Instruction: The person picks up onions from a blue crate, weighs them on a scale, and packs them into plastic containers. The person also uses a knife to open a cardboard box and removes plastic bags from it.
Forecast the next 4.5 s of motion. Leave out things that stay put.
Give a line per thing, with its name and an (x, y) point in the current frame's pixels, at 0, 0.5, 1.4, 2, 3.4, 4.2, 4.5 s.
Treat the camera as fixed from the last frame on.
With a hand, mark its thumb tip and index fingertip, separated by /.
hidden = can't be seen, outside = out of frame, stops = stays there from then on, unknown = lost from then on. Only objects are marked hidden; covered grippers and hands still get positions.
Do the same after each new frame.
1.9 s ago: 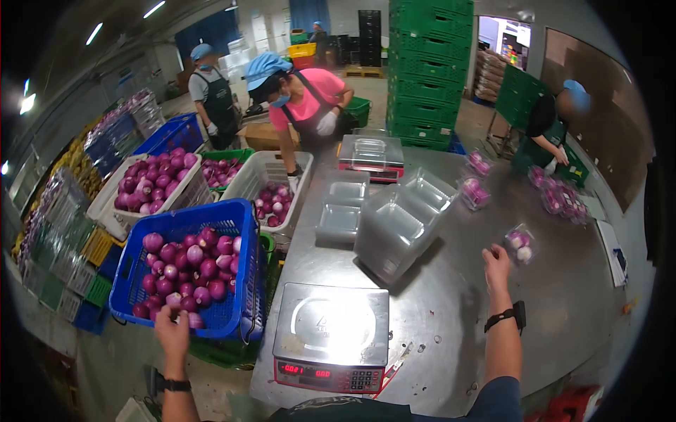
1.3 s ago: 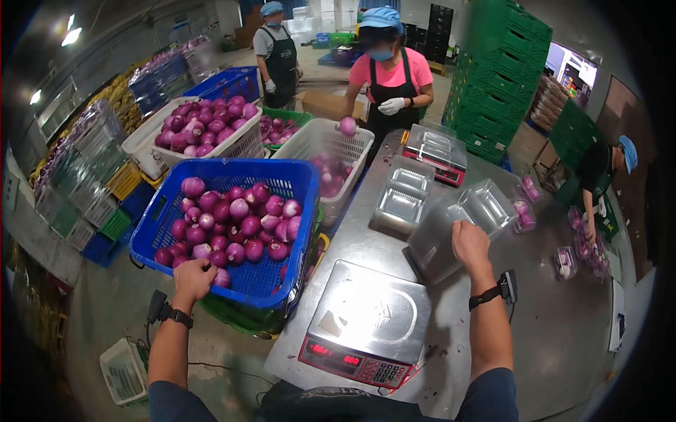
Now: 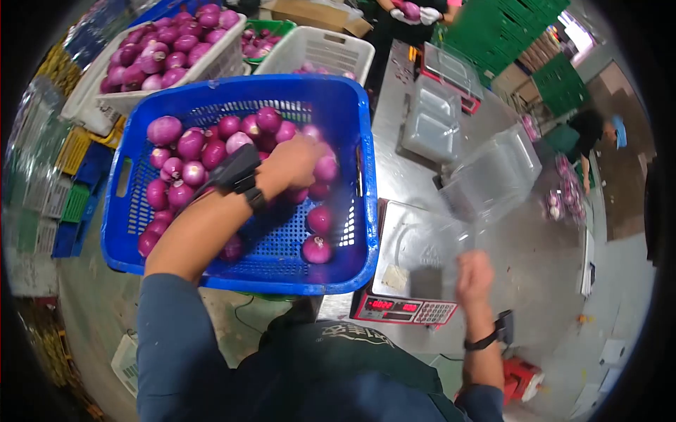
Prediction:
clear plastic clamshell container: (438, 243) (416, 242) (432, 247) (432, 247) (432, 247) (420, 275) (432, 277)
large light purple onion: (324, 167) (331, 161) (433, 244) (459, 287) (455, 283) (451, 283) (460, 287)
dark red onion: (319, 219) (319, 219) (324, 217) (317, 189) (412, 273) (413, 281) (428, 284)
left hand: (308, 179)/(317, 156) (331, 171)/(333, 152) (329, 219)/(316, 198) (316, 211)/(332, 178) (410, 289)/(399, 257) (391, 296)/(389, 292) (410, 294)/(407, 288)
right hand: (466, 257)/(464, 259) (423, 266)/(431, 254) (399, 263)/(446, 220) (457, 304)/(456, 268) (442, 296)/(461, 270) (451, 315)/(459, 283) (455, 315)/(461, 296)

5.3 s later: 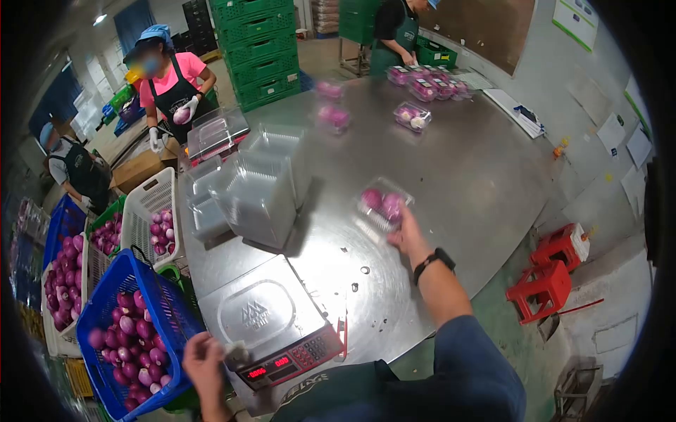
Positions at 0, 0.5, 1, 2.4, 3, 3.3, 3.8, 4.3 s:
clear plastic clamshell container: (382, 208) (401, 128) stops
clear plastic clamshell container: hidden (256, 167) (253, 166) (244, 316) (240, 326) (252, 314) stops
large light purple onion: (393, 206) (402, 129) (402, 129) hidden hidden hidden hidden hidden
dark red onion: (371, 199) (386, 124) (386, 124) hidden hidden hidden hidden hidden
left hand: (213, 345)/(206, 337) (140, 377)/(136, 378) (142, 381)/(146, 387) (145, 389)/(146, 389) (142, 393)/(143, 393) (117, 398)/(109, 388) (109, 345)/(103, 336) (92, 333)/(94, 327)
right hand: (398, 205)/(389, 211) (293, 170)/(297, 156) (225, 198)/(238, 205) (236, 368)/(240, 362) (216, 380)/(213, 376) (224, 374)/(219, 366) (216, 362)/(212, 352) (168, 349)/(162, 335)

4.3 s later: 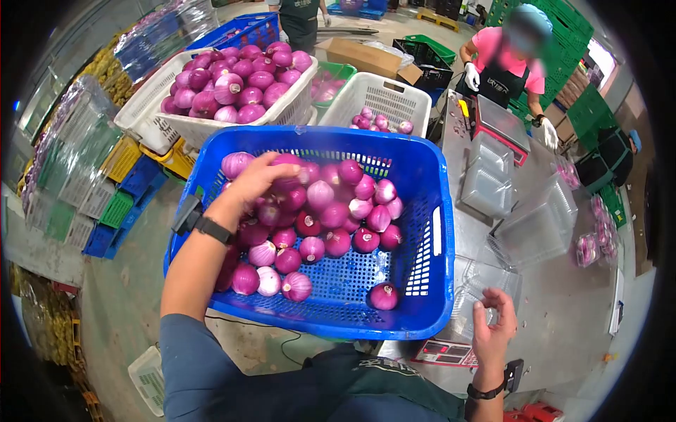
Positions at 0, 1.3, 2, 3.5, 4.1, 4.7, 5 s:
clear plastic clamshell container: (481, 301) (481, 301) (481, 301) (476, 324) (504, 333) (565, 273) (577, 260)
purple onion: (285, 168) (506, 325) (509, 331) (501, 330) (522, 343) (574, 277) hidden
purple onion: hidden (286, 193) (494, 344) (483, 332) (507, 337) (565, 279) hidden
left hand: (298, 177)/(292, 166) (275, 190)/(294, 173) (493, 358)/(507, 326) (450, 347)/(452, 344) (493, 345)/(489, 344) (451, 328)/(447, 324) (349, 304)/(335, 300)
right hand: (476, 307)/(489, 292) (508, 336)/(517, 308) (496, 343)/(519, 320) (506, 360)/(518, 326) (526, 353)/(522, 343) (569, 283)/(568, 282) (579, 245)/(580, 236)

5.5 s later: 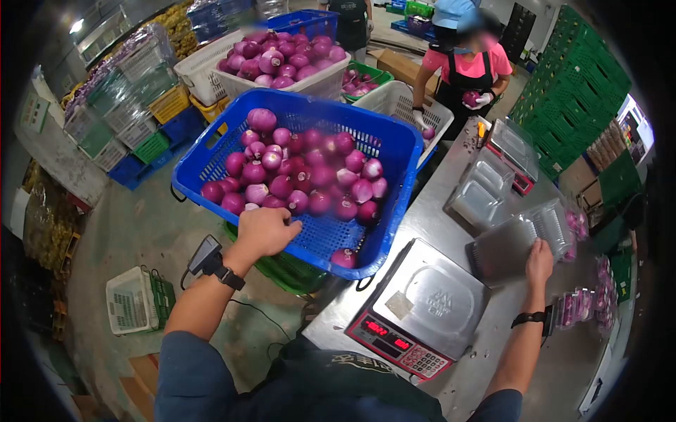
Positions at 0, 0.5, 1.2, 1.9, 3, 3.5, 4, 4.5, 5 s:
clear plastic clamshell container: (542, 232) (542, 235) (434, 278) (426, 292) (426, 292) (426, 292) (426, 292) (428, 299) (420, 314)
small magenta onion: hidden hidden (298, 171) (448, 283) (446, 305) (434, 304) (436, 318) stops
large pink onion: (343, 260) (343, 260) (343, 260) (343, 260) (372, 219) (417, 307) (421, 310) (414, 309) (421, 311)
left hand: (299, 226)/(284, 226) (272, 180)/(270, 166) (288, 180)/(305, 161) (362, 229)/(372, 216) (363, 240)/(389, 192) (417, 320)/(432, 300) (422, 325)/(440, 297) (376, 325)/(376, 305) (386, 317)/(384, 316)
right hand: (538, 238)/(535, 247) (535, 238)/(535, 249) (414, 311)/(418, 313) (422, 267)/(457, 257) (437, 311)/(468, 292) (431, 320)/(456, 299) (441, 338)/(467, 324) (473, 302)/(483, 297) (432, 365)/(452, 340)

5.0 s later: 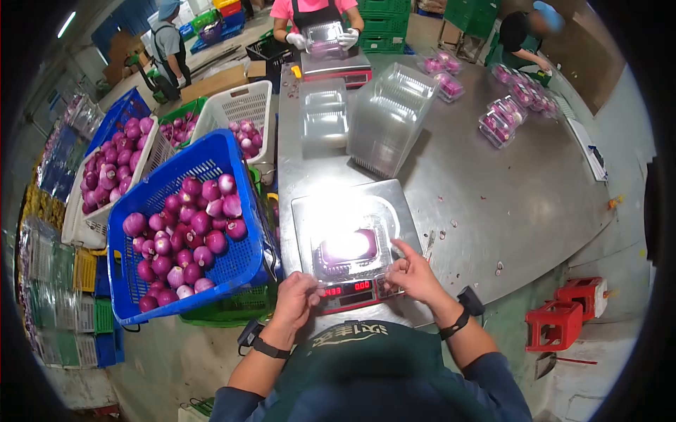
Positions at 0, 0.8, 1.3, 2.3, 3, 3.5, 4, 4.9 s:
clear plastic clamshell container: (349, 251) (450, 213) (494, 138) (488, 137) stops
small magenta onion: (361, 244) (462, 217) (502, 144) (496, 143) stops
large pink onion: (335, 251) (444, 206) (491, 133) (483, 129) stops
left hand: (313, 280)/(311, 281) (370, 242)/(363, 230) (244, 233)/(235, 242) (240, 247)/(233, 253) (302, 379)/(293, 379) (293, 376)/(300, 379) (305, 364)/(301, 363) (311, 373)/(308, 369)
right hand: (390, 282)/(389, 247) (474, 215)/(471, 218) (486, 164)/(491, 147) (516, 284)/(517, 281) (419, 373)/(413, 375) (425, 365)/(423, 367) (434, 358)/(433, 359) (444, 358)/(444, 358)

